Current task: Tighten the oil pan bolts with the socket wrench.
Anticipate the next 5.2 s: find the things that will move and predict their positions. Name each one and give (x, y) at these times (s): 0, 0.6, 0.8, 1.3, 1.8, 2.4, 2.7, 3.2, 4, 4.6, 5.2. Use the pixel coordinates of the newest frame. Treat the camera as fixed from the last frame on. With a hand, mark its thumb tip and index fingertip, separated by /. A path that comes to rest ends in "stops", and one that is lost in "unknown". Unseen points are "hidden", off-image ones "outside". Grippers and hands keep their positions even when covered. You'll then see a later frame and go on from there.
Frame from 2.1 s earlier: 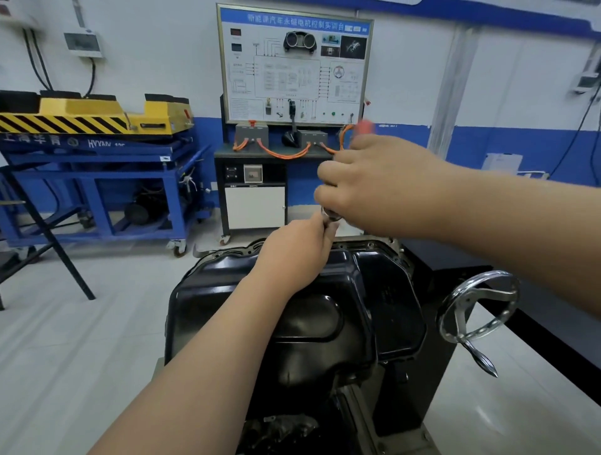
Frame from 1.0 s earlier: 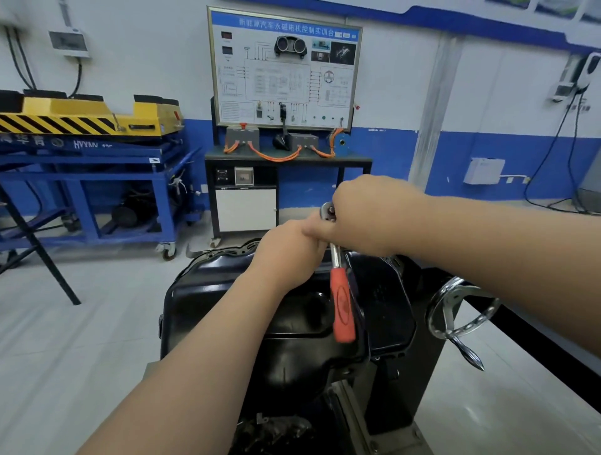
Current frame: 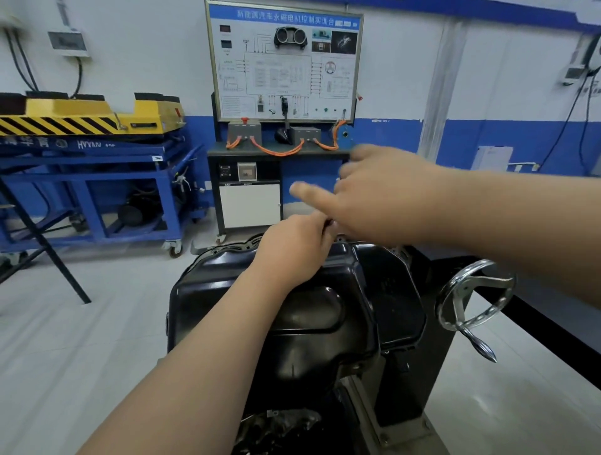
red-handled socket wrench: (331, 222) (339, 153) (328, 256) (330, 220) (280, 198) (333, 219) (326, 263) (351, 261) (322, 262) (330, 206) (378, 239)
left hand: (329, 220)/(320, 237) (335, 214)/(328, 224) (323, 228)/(319, 240) (329, 222)/(322, 241) (322, 221)/(323, 197) (332, 219)/(323, 232) (318, 236)/(319, 246) (318, 233)/(319, 241) (315, 233)/(318, 245) (330, 219)/(325, 231) (331, 219)/(327, 225)
right hand: (329, 209)/(297, 179) (346, 186)/(305, 170) (320, 206)/(352, 201) (331, 202)/(300, 179) (330, 226)/(280, 223) (335, 200)/(286, 185) (330, 220)/(344, 219) (314, 217)/(320, 198) (315, 214)/(341, 214) (336, 194)/(300, 165) (318, 207)/(307, 168)

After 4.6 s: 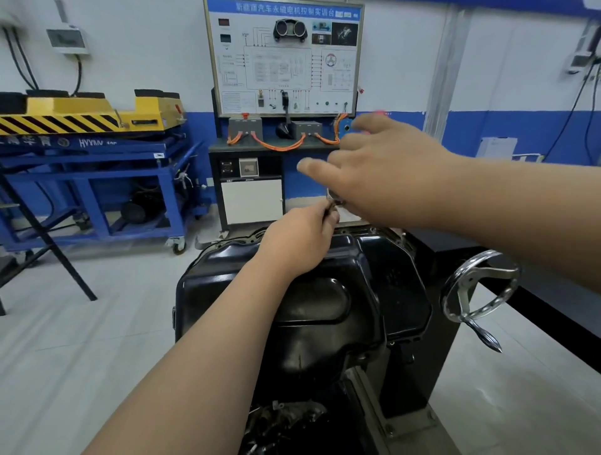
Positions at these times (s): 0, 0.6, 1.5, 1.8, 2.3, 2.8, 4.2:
red-handled socket wrench: (334, 197) (383, 230) (350, 191) (346, 210) (378, 208) (396, 255) (389, 218)
left hand: (334, 211)/(330, 223) (336, 211)/(332, 217) (345, 209)/(337, 219) (347, 216)/(332, 226) (349, 214)/(340, 220) (276, 207)/(290, 203) (290, 207)/(296, 225)
right hand: (341, 185)/(304, 156) (322, 199)/(311, 159) (341, 201)/(363, 183) (356, 194)/(362, 196) (339, 209)/(388, 199) (347, 212)/(349, 220) (355, 171)/(349, 186)

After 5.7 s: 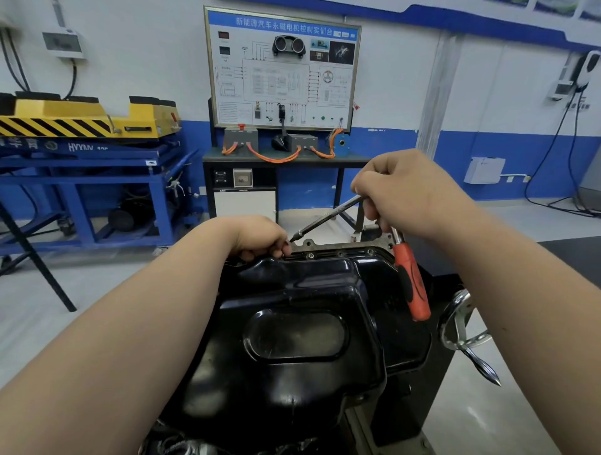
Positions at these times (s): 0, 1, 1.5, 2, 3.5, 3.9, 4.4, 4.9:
red-handled socket wrench: (396, 236) (407, 243) (406, 246) (382, 255) hidden (307, 217) (307, 207) (304, 204)
left hand: (279, 243)/(289, 256) (282, 246)/(290, 260) (286, 252)/(282, 256) (279, 250)/(281, 259) (305, 241)/(303, 244) (299, 236)/(300, 233) (305, 230)/(292, 235) (307, 228)/(298, 240)
right hand: (361, 179)/(355, 195) (372, 185)/(365, 200) (369, 187)/(358, 201) (334, 200)/(331, 214) (283, 209)/(296, 207) (306, 207)/(315, 200) (302, 214)/(308, 199) (297, 214)/(307, 193)

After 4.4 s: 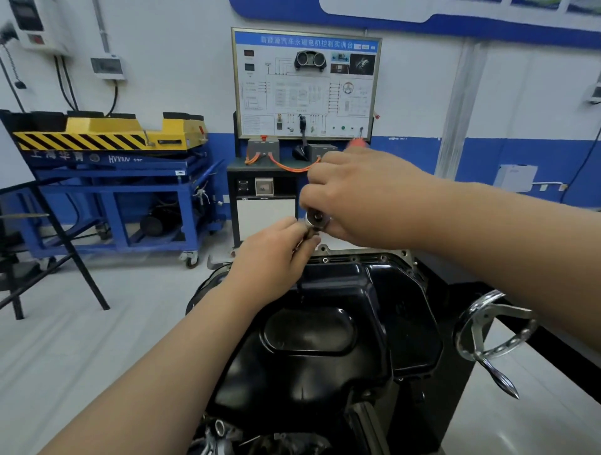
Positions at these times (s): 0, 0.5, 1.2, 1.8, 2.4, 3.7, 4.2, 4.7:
red-handled socket wrench: (319, 214) (316, 211) (335, 261) (315, 202) (306, 215) (319, 211) (324, 260) (331, 270)
left hand: (317, 235)/(306, 239) (320, 233)/(311, 244) (307, 238)/(296, 245) (318, 237)/(318, 242) (315, 231)/(298, 242) (262, 212)/(295, 239) (316, 244)/(310, 244) (305, 241)/(298, 250)
right hand: (313, 220)/(319, 207) (309, 220)/(318, 201) (286, 228)/(329, 213) (317, 201)/(306, 191) (304, 217)/(328, 209) (305, 218)/(337, 204) (293, 204)/(339, 217) (288, 219)/(339, 217)

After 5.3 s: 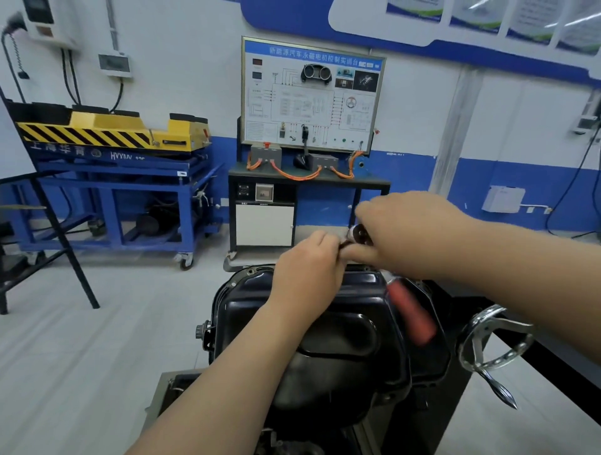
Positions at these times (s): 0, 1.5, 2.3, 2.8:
red-handled socket wrench: (385, 275) (358, 229) (341, 248) (354, 227)
right hand: (335, 242)/(375, 231) (356, 228)/(347, 213) (350, 236)/(329, 223) (354, 235)/(336, 212)

